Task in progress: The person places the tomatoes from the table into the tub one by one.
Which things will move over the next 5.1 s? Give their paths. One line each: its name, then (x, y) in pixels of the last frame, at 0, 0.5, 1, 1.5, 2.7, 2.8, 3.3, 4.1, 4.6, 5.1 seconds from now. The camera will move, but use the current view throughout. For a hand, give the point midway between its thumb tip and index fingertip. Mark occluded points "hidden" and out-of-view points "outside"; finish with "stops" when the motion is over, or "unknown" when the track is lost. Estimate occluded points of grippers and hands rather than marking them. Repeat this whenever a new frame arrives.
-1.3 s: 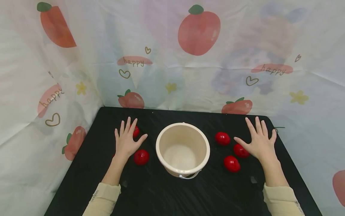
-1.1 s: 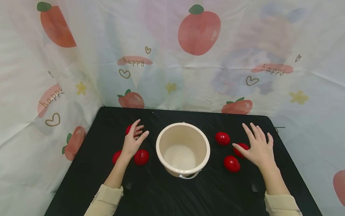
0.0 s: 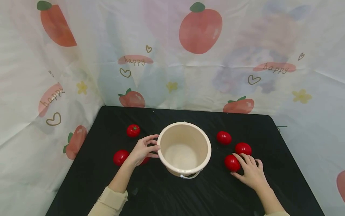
red tomato: (232, 163) (230, 160) (219, 131) (187, 135) (172, 150) (171, 151) (171, 150) (174, 142) stops
right hand: (238, 164) (235, 159) (225, 132) (195, 135) (179, 150) (179, 150) (178, 149) (226, 126) (247, 146) (248, 150)

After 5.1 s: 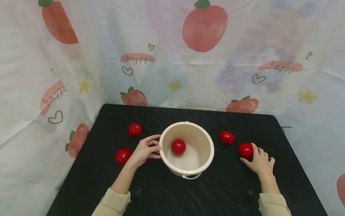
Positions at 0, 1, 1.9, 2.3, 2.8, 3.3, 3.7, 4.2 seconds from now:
red tomato: (246, 151) (245, 136) (193, 136) (178, 147) (175, 155) (174, 159) (174, 160) (176, 161)
right hand: (251, 151) (252, 137) (200, 136) (185, 147) (181, 154) (179, 158) (179, 158) (191, 127)

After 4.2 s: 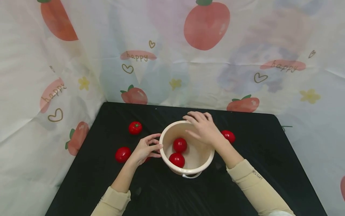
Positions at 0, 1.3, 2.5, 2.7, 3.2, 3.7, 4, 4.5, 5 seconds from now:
red tomato: (229, 137) (227, 137) (224, 124) (217, 122) (197, 135) (187, 146) (186, 149) (187, 153) (189, 154)
right hand: (191, 126) (233, 138) (230, 125) (224, 123) (204, 135) (194, 145) (194, 149) (196, 153) (197, 153)

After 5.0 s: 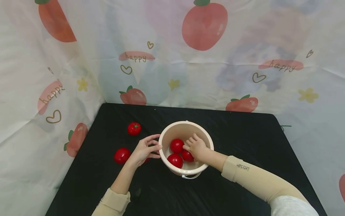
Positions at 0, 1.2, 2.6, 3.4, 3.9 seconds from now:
right hand: (196, 153) (222, 125) (217, 143) stops

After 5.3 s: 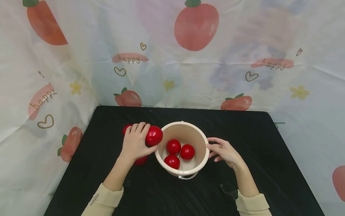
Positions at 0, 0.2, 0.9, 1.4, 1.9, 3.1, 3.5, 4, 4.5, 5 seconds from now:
red tomato: (154, 136) (167, 139) (186, 153) (186, 160) (185, 163) stops
red tomato: (141, 161) (141, 161) (141, 161) (141, 161) (141, 161) (141, 161) (141, 161) (141, 161) (140, 157) (138, 148)
left hand: (159, 135) (172, 139) (192, 152) (191, 159) (191, 162) (150, 137) (146, 148) (146, 155) (146, 157) (145, 147)

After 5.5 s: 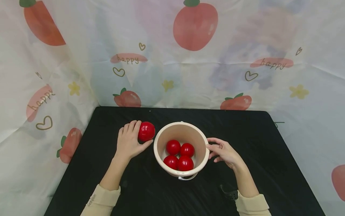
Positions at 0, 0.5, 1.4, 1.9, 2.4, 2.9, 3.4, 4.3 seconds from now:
red tomato: (146, 131) (175, 136) (192, 146) stops
left hand: (152, 131) (180, 136) (196, 145) (196, 147) (185, 133) (146, 120) (137, 132) (134, 131)

